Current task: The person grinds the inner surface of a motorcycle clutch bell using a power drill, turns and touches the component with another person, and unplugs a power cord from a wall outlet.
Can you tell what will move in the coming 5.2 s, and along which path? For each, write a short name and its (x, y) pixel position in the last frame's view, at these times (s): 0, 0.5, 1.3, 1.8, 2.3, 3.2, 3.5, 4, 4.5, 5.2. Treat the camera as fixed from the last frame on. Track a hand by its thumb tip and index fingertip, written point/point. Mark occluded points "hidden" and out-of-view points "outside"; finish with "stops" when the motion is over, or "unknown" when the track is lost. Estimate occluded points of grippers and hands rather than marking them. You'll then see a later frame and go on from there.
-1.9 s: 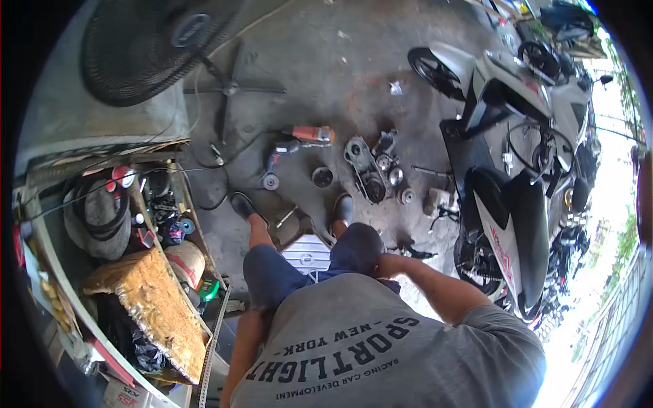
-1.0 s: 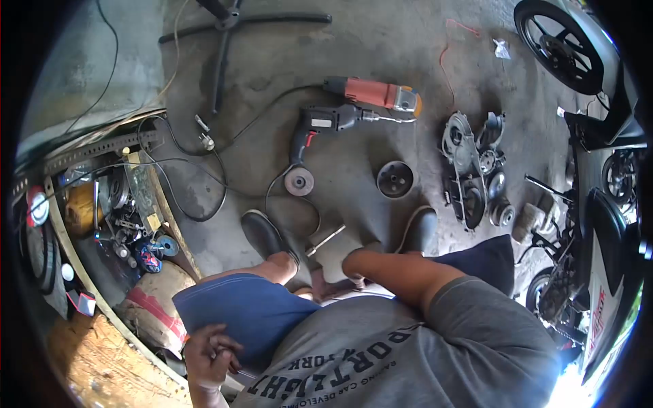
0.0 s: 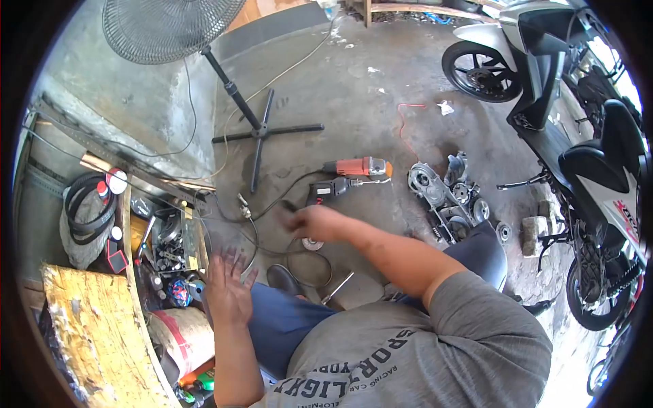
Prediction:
round metal clutch bell: (287, 214) (204, 247) (200, 255) (229, 302) (236, 304) (226, 330) (226, 330) (226, 330) (226, 330) (233, 300)
black corded power drill: (329, 189) (324, 188) (332, 201) (376, 141) (383, 231) (353, 294) (353, 274) (308, 247) (308, 256) (343, 214)
left hand: (211, 261)/(221, 247) (186, 261)/(208, 226) (180, 274)/(193, 238) (200, 300)/(209, 289) (206, 291)/(198, 282) (318, 274)/(340, 268) (286, 242)/(318, 248) (212, 222)/(238, 222) (212, 225)/(247, 219) (210, 301)/(203, 295)
right hand: (299, 236)/(299, 231) (318, 179)/(317, 186) (340, 183)/(336, 190) (392, 116)/(357, 124) (395, 264)/(365, 212) (378, 318)/(335, 273) (377, 281)/(339, 275) (353, 291)/(344, 265) (352, 309)/(337, 263) (372, 275)/(360, 223)

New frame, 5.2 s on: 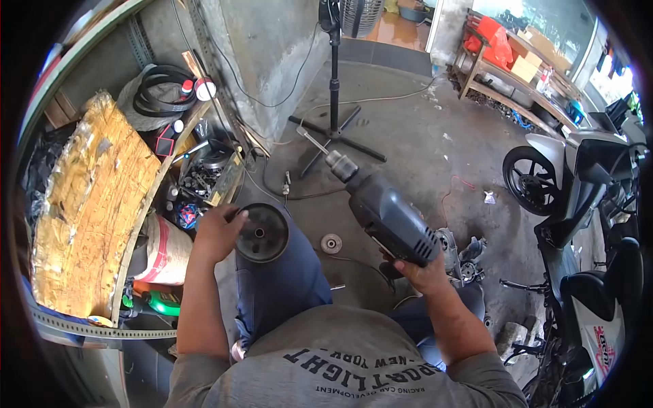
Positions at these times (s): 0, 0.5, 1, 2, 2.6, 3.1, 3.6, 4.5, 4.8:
round metal clutch bell: (260, 233) (256, 207) (260, 204) (262, 204) (259, 205) (266, 204) stops
black corded power drill: (389, 215) (360, 254) (357, 244) stops
left hand: (242, 220)/(236, 214) (253, 183)/(256, 172) (268, 178)/(275, 177) (271, 177)/(279, 179) (269, 177)/(277, 177) (276, 176)/(283, 178) stops
right hand: (391, 267)/(401, 225) (373, 288)/(373, 252) (369, 272)/(368, 256) stops

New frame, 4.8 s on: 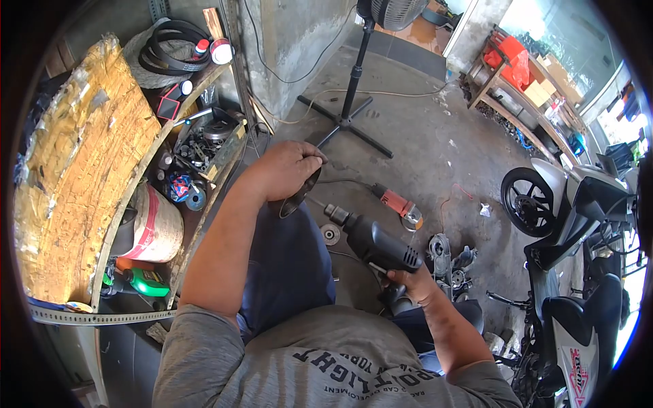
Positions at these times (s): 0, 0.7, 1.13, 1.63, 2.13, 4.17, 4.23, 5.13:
black corded power drill: (381, 246) (384, 240) (387, 238) (386, 240) (386, 237) (394, 238) (393, 238) (386, 246)
right hand: (386, 275)/(386, 260) (388, 268)/(390, 255) (389, 269)/(390, 254) (394, 269)/(395, 254) (390, 270)/(392, 257) (402, 269)/(399, 251) (402, 269)/(399, 250) (397, 274)/(392, 252)

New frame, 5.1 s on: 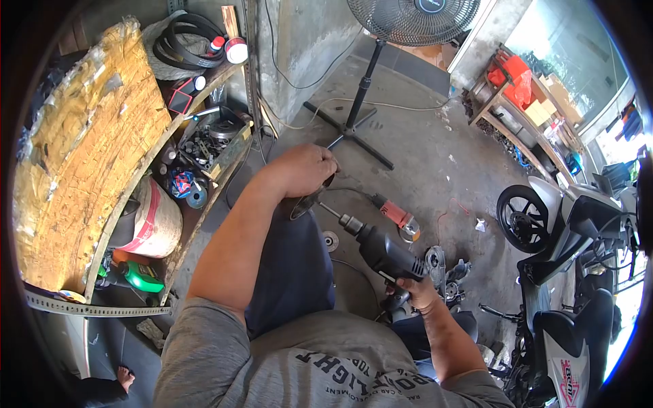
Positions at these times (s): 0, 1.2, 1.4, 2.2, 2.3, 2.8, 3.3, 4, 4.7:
round metal clutch bell: hidden (309, 199) (308, 198) (308, 203) (323, 184) (304, 194) (311, 197) stops

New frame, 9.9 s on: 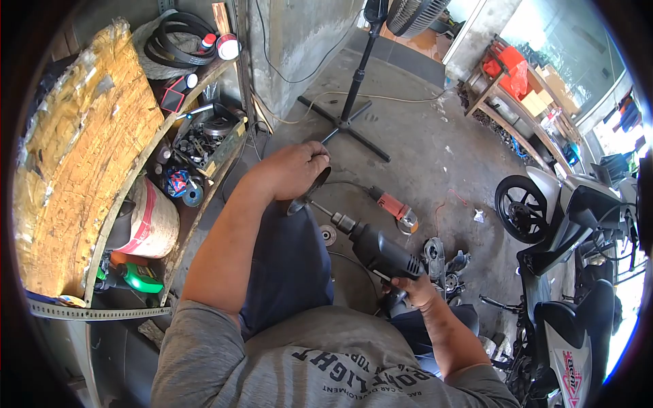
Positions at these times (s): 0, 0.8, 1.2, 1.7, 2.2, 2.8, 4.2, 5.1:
left hand: (320, 160)/(318, 162) (321, 160)/(319, 162) (321, 160)/(320, 163) (322, 161)/(321, 162) (320, 156)/(319, 147) (323, 161)/(314, 159) (324, 161)/(317, 159) (326, 159)/(319, 156)

